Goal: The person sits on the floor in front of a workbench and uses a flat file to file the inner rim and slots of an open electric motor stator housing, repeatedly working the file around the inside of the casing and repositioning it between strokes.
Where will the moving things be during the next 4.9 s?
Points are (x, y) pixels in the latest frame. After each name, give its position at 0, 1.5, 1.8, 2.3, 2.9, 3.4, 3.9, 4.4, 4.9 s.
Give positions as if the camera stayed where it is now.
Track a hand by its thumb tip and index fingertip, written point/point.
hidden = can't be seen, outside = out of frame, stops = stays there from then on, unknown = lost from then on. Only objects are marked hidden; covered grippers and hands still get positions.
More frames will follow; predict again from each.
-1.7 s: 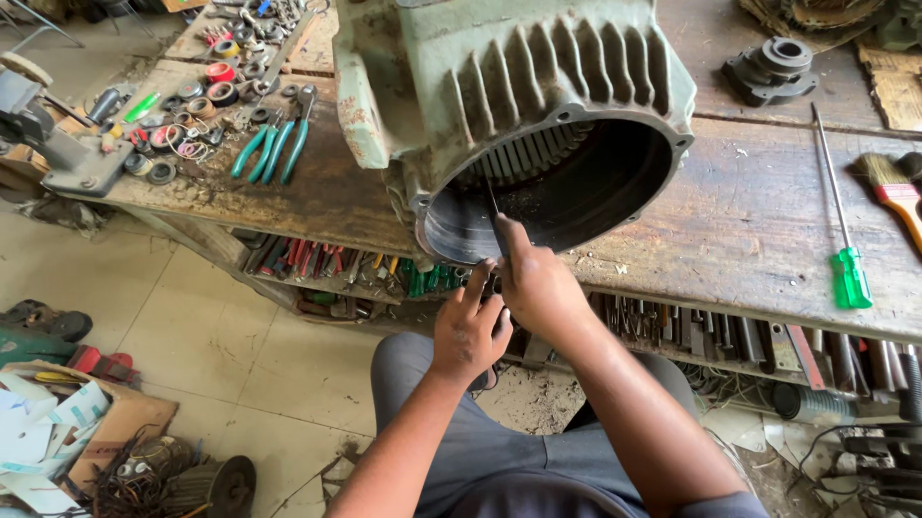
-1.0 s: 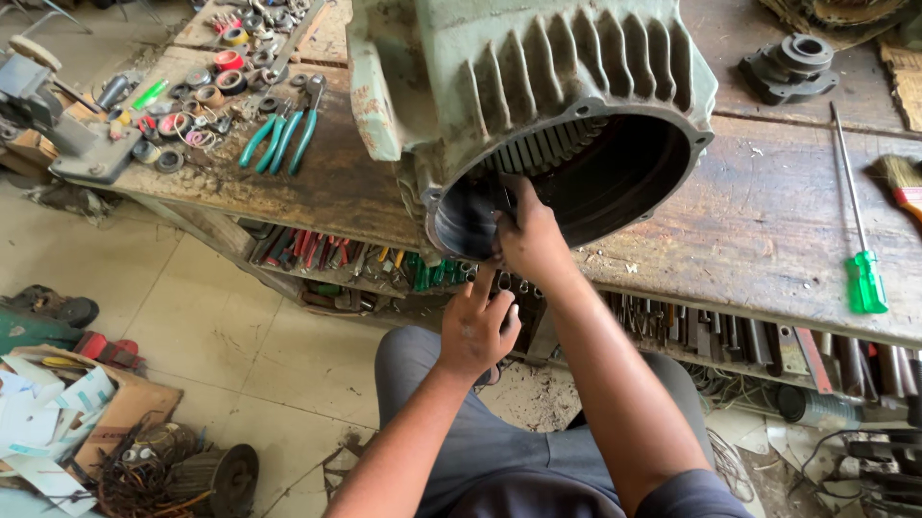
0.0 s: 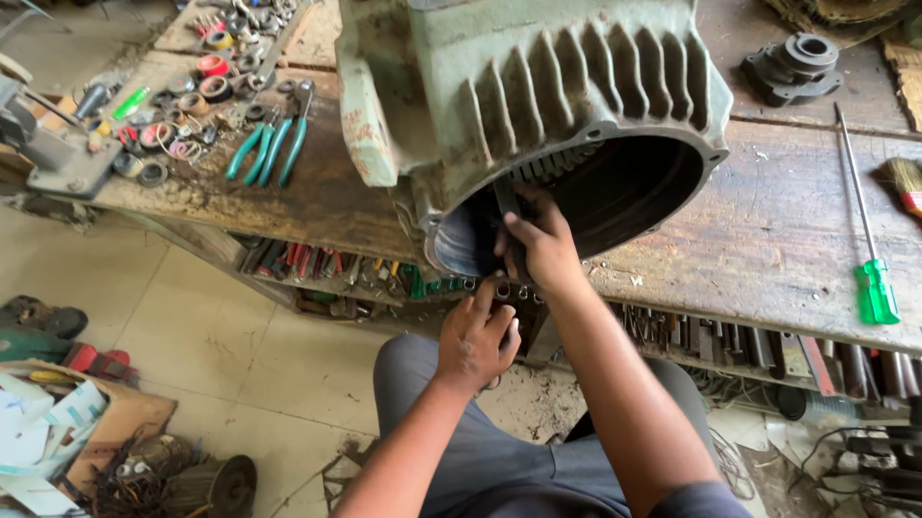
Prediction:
flat metal file: (509, 206) (508, 210) (506, 217) (502, 203) (508, 221) (507, 218) (505, 207) (486, 178) (505, 191)
left hand: (512, 322)/(505, 314) (500, 332)/(501, 309) (479, 310)/(482, 285) (484, 303)/(487, 282) (490, 307)/(474, 275) (470, 309)/(488, 273) (488, 308)/(494, 271) stops
right hand: (515, 228)/(517, 196) (508, 253)/(516, 212) (515, 269)/(515, 218) (509, 264)/(523, 227) (530, 294)/(527, 241) (533, 301)/(526, 237) (520, 274)/(516, 219) (506, 233)/(501, 186) (520, 256)/(515, 197)

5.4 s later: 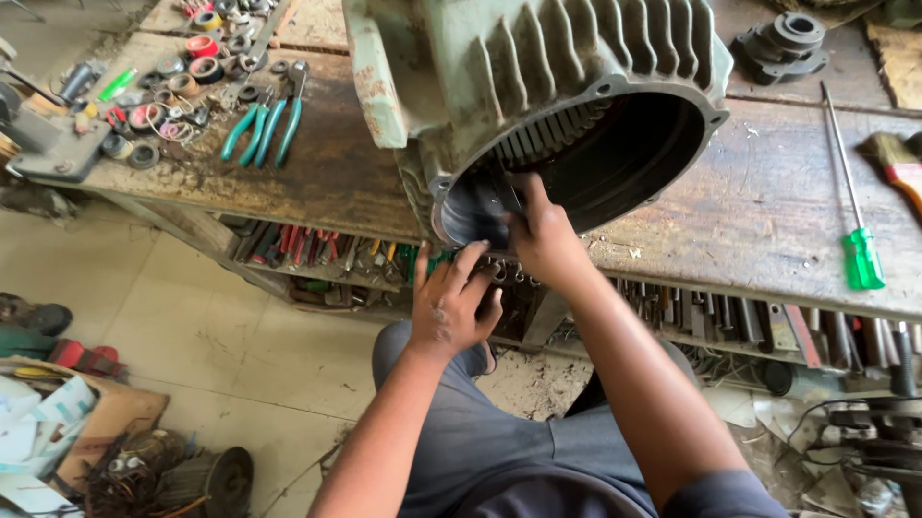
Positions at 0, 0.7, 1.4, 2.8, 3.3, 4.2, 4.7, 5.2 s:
flat metal file: (510, 190) (505, 187) (505, 179) (513, 205) (515, 216) (504, 205) (496, 175) (508, 193)
right hand: (514, 226)/(520, 191) (514, 240)/(522, 206) (525, 244)/(526, 205) (530, 271)/(528, 233) (548, 297)/(559, 266) (516, 289)/(522, 231) (507, 245)/(512, 200) (528, 261)/(528, 223)

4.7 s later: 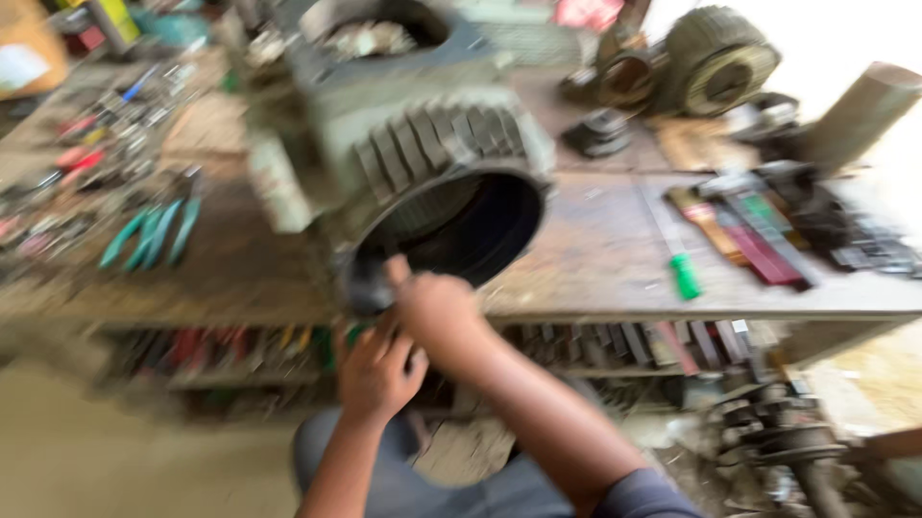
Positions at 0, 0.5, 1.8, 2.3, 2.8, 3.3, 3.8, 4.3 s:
flat metal file: (390, 252) (403, 265) hidden (394, 262) (392, 262) (391, 263) (395, 265) (399, 266)
right hand: (410, 312)/(408, 271) (431, 323)/(425, 289) (405, 297)/(400, 268) (409, 306)/(398, 262) (407, 302)/(402, 268) (408, 304)/(399, 258) (409, 302)/(404, 271) (414, 315)/(413, 280)

